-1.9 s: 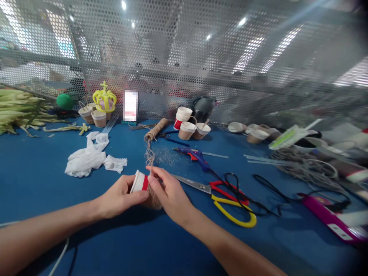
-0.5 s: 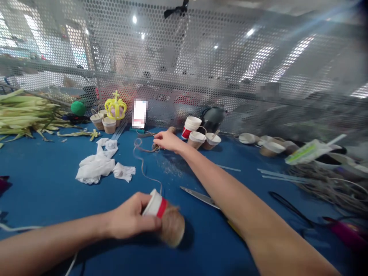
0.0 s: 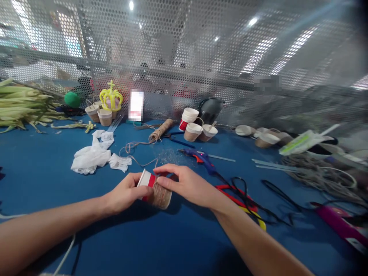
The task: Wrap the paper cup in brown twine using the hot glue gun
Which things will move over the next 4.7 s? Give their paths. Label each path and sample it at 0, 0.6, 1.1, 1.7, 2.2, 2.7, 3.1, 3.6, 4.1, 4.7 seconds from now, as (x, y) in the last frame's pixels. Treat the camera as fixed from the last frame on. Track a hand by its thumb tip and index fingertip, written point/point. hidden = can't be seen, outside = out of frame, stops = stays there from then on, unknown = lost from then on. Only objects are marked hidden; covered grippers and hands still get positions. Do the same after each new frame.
twine-wrapped red and white paper cup: (155, 190) (159, 205) (153, 188) (152, 183) stops
blue hot glue gun: (200, 157) (200, 157) (203, 158) (209, 151) (194, 193) (191, 199) (190, 201) (190, 200) (192, 199) (194, 197)
left hand: (154, 192)/(155, 190) (159, 195)/(154, 201) (155, 174)/(156, 193) (151, 172)/(147, 190) (151, 169)/(150, 185) unknown
right hand: (158, 180)/(153, 174) (156, 179)/(152, 183) (204, 154)/(207, 160) (201, 164)/(203, 167) (187, 203)/(184, 205) (190, 203)/(179, 208) (187, 199)/(180, 206) (189, 201)/(182, 208) stops

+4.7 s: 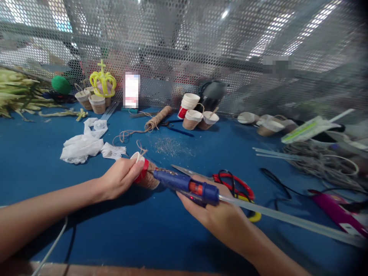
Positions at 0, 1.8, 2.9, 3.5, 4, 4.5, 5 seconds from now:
blue hot glue gun: (189, 186) (189, 184) (190, 180) (187, 173) (202, 141) (195, 144) (200, 147)
brown twine strand: (139, 145) (139, 145) (139, 145) (139, 145) (139, 145) (139, 145) (148, 148)
left hand: (144, 161)/(137, 178) (143, 162)/(135, 179) (142, 164)/(132, 178) (142, 166)/(132, 179) (141, 164)/(132, 179) (142, 166)/(132, 178) (145, 175)/(140, 188)
right hand: (186, 187)/(176, 195) (189, 191)/(175, 195) (186, 191)/(178, 192) (179, 182)/(185, 193) (198, 148)/(200, 154) (185, 142)/(192, 153) (147, 154)/(148, 155)

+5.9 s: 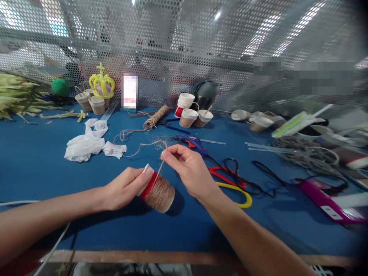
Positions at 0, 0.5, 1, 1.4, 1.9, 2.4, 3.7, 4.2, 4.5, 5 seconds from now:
twine-wrapped red and white paper cup: (156, 190) (156, 189) (157, 189) (156, 187) (156, 184) (146, 163) (145, 167) (145, 168) (147, 169) (147, 170)
blue hot glue gun: (194, 143) (194, 143) (194, 143) (194, 143) (194, 143) (194, 143) (194, 143) (194, 143) (192, 140) (199, 129)
brown twine strand: (163, 156) (163, 155) (159, 155) (156, 155) (153, 154) (136, 144) stops
left hand: (152, 171)/(140, 190) (150, 172)/(141, 191) (149, 177)/(140, 196) (148, 179)/(144, 200) (148, 170)/(139, 189) (147, 155)/(152, 160) (148, 153)/(148, 163) (146, 155)/(146, 164) (147, 160)/(148, 172) (147, 159)/(147, 172)
right hand: (162, 153)/(163, 157) (161, 154)/(163, 160) (157, 159)/(159, 165) (154, 161)/(157, 168) (156, 155)/(154, 162) (153, 162)/(150, 157) (159, 177)/(150, 161) (153, 181)/(151, 162) (191, 145)/(193, 142) (197, 142)/(199, 140)

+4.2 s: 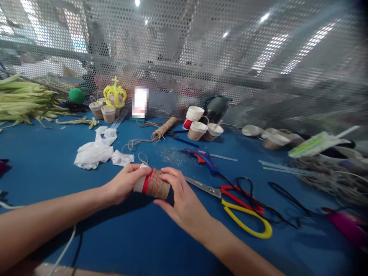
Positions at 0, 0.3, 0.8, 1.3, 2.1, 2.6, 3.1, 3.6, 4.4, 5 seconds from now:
blue hot glue gun: (203, 157) (202, 156) (208, 144) (204, 182) (192, 194) (195, 191) (195, 193) (195, 188) (196, 194) (196, 189)
left hand: (154, 168)/(153, 178) (155, 175)/(155, 186) (155, 173)/(154, 187) (154, 167)/(152, 180) (155, 169)/(156, 183) (154, 171)/(154, 184) (154, 173)/(153, 186) (154, 174)/(152, 189) (153, 172)/(155, 186) (153, 173)/(151, 188)
right hand: (159, 197)/(159, 176) (200, 160)/(202, 157) (206, 158)/(209, 155) (191, 191)/(194, 200) (185, 200)/(186, 204) (185, 198)/(183, 194) (187, 199)/(185, 200) (188, 199)/(188, 208) (190, 196)/(185, 203) (193, 202)/(185, 202)

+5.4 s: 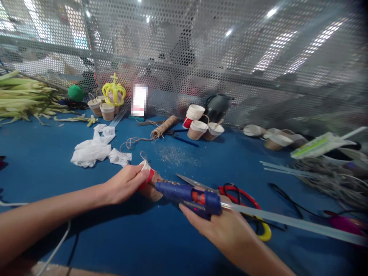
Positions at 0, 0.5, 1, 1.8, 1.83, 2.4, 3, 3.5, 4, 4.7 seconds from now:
twine-wrapped red and white paper cup: (149, 182) (151, 184) (150, 183) (151, 183) (151, 183) (151, 184) (151, 182) (152, 187) (156, 198) (157, 200)
blue hot glue gun: (190, 197) (194, 187) (192, 195) (192, 185) (192, 185) (191, 185) (216, 157) (196, 153) (199, 159) (199, 159)
brown twine strand: (143, 155) (143, 155) (143, 155) (143, 155) (143, 155) (143, 155) (143, 155) (143, 155) (142, 164) (167, 167)
left hand: (150, 170)/(153, 184) (151, 172)/(148, 187) (149, 170)/(151, 185) (151, 171)/(150, 185) (151, 171)/(150, 185) (150, 171)/(148, 187) (149, 170)/(149, 183) (151, 176)/(149, 191) (154, 191)/(147, 206) (155, 183)/(155, 197)
right hand: (187, 204)/(178, 204) (187, 195)/(186, 206) (184, 196)/(184, 201) (189, 194)/(183, 198) (189, 193)/(182, 197) (185, 195)/(194, 208) (205, 167)/(207, 173) (193, 153)/(201, 161) (147, 167)/(142, 172) (165, 168)/(166, 169)

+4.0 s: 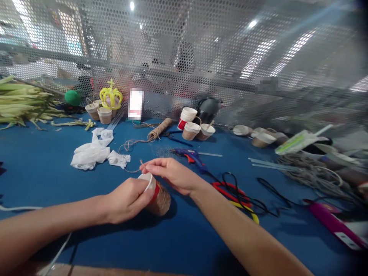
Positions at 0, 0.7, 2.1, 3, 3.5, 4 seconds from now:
twine-wrapped red and white paper cup: (155, 195) (157, 196) (159, 196) (149, 179) stops
blue hot glue gun: (193, 156) (193, 156) (193, 156) (193, 156) (193, 156) (203, 150)
brown twine strand: (141, 164) (164, 166) (162, 164) (147, 162) stops
left hand: (154, 188)/(147, 203) (154, 180)/(155, 194) (152, 187)/(145, 203) (149, 169)/(150, 176) (150, 168)/(149, 179) (150, 167)/(149, 179)
right hand: (146, 166)/(141, 171) (163, 166)/(164, 168) (158, 172)/(160, 177) (150, 191)/(151, 167) (193, 157)/(199, 163) (194, 160)/(194, 160)

